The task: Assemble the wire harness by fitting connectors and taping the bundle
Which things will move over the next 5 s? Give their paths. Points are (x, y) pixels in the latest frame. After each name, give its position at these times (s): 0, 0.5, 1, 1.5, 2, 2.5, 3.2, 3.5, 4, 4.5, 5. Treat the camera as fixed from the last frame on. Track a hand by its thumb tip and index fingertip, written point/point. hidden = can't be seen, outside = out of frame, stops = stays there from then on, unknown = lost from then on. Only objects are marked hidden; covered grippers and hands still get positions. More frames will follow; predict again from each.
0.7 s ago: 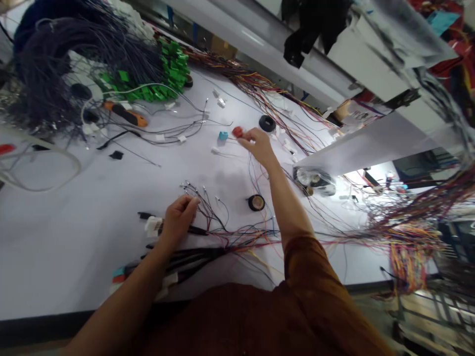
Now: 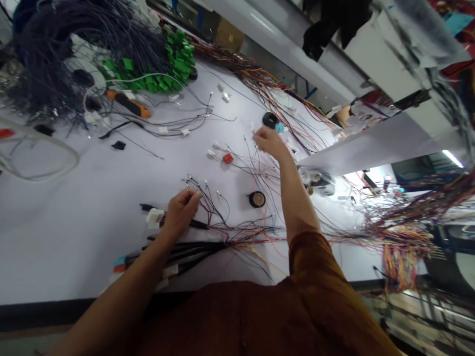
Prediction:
teal connector with wires: (280, 128) (271, 120) (257, 107) (192, 206) (198, 206) (197, 202) (194, 199) (195, 196) (215, 231) (210, 215) (219, 244)
left hand: (201, 195)/(197, 203) (200, 196)/(197, 203) (199, 191)/(197, 193) (192, 188)/(193, 196) (200, 189)/(200, 196) (201, 190)/(199, 192) (195, 186)/(192, 183) (195, 191)/(196, 185) (217, 245)/(232, 225) (207, 214)/(215, 202) (216, 239)/(228, 220)
right hand: (256, 133)/(258, 136) (274, 150)/(270, 143) (272, 129)/(271, 125) (271, 193)/(268, 197) (299, 187)/(298, 191) (280, 206)/(282, 205) (303, 212)/(300, 213) (284, 216)/(281, 227) (263, 199)/(265, 198) (282, 201)/(278, 203) (250, 211)/(251, 186)

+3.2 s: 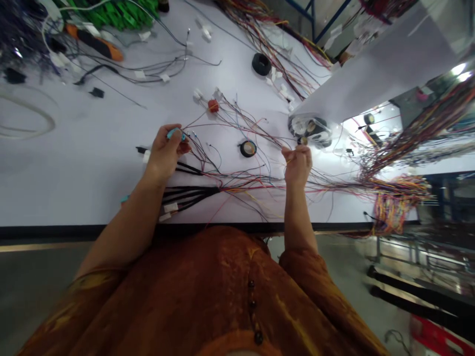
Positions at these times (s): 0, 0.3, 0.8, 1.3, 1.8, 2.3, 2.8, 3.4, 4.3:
teal connector with wires: (177, 134) (180, 134) (200, 159) (193, 144) (199, 157) (180, 145) (177, 146) (182, 149) (172, 151)
left hand: (181, 129)/(178, 128) (179, 129)/(181, 127) (197, 160)/(212, 148) (188, 138)/(197, 133) (197, 156)/(209, 145) (180, 132)/(184, 140) (158, 122)/(184, 143) (175, 139)/(185, 137) (167, 134)/(175, 149)
right hand: (291, 151)/(289, 154) (272, 155)/(271, 170) (252, 143)/(255, 144) (270, 142)/(268, 148) (239, 154)/(239, 130) unknown

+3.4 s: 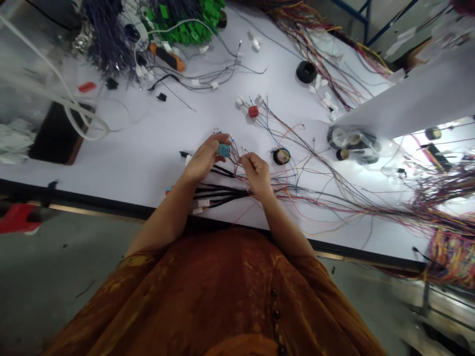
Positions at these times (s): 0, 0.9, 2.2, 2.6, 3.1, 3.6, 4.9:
teal connector with wires: (223, 150) (213, 151) (218, 156) (216, 150) (215, 146) (219, 148) (210, 150)
left hand: (220, 141)/(227, 139) (211, 135)/(215, 149) (220, 138)/(219, 159) (213, 135)/(221, 146) (211, 130)/(221, 137) (217, 136)/(225, 140) (209, 134)/(216, 145)
right hand: (241, 159)/(240, 165) (240, 159)/(239, 161) (238, 147)/(237, 147) (236, 145)/(238, 149) (229, 152)/(230, 158) (229, 153)/(229, 158) (256, 174)/(254, 176)

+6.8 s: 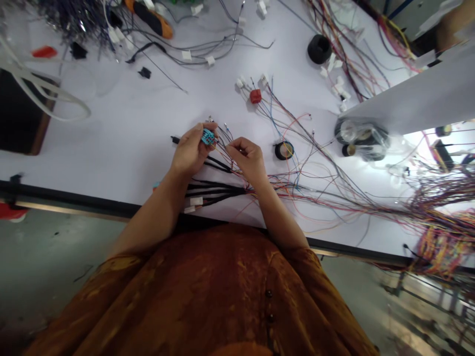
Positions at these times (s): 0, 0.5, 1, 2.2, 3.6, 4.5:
left hand: (199, 115)/(213, 127) (199, 115)/(213, 128) (201, 117)/(214, 126) (214, 128)/(225, 135) (200, 121)/(203, 128) (202, 122)/(203, 129)
right hand: (225, 145)/(229, 152) (229, 140)/(231, 148) (230, 138)/(233, 148) (226, 144)/(227, 152) (255, 165)/(255, 167) (248, 164)/(249, 165)

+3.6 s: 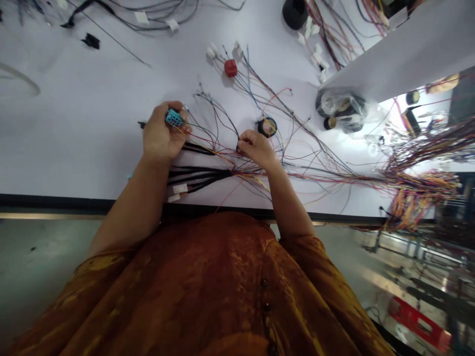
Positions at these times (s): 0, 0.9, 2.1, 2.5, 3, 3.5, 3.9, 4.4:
teal connector with wires: (174, 119) (173, 118) (178, 114) (180, 115) (188, 118) (184, 117) stops
left hand: (170, 100)/(175, 107) (173, 100)/(176, 108) (169, 101)/(183, 103) (170, 98)/(184, 102) (181, 101)/(193, 109) (176, 96)/(188, 106) (173, 95)/(186, 103) (173, 99)/(186, 103)
right hand: (238, 145)/(238, 147) (231, 144)/(232, 145) (201, 120)/(204, 128) (198, 121)/(202, 130) (196, 120)/(201, 131) (211, 105)/(205, 113) (197, 125)/(203, 125) (201, 120)/(197, 125)

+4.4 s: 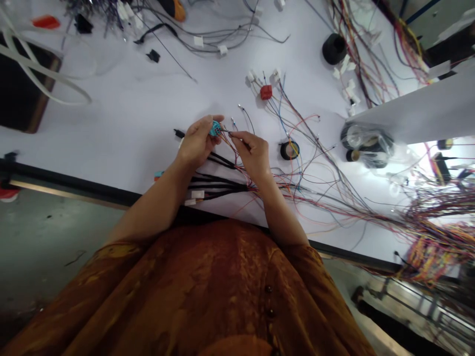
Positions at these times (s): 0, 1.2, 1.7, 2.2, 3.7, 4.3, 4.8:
left hand: (211, 113)/(222, 119) (224, 120)/(231, 126) unknown
right hand: (233, 136)/(227, 140) (227, 138)/(228, 151) (304, 160)/(294, 154) (316, 180)/(318, 187) (442, 155)/(423, 157) (226, 126)/(229, 132) (227, 136)/(229, 143)

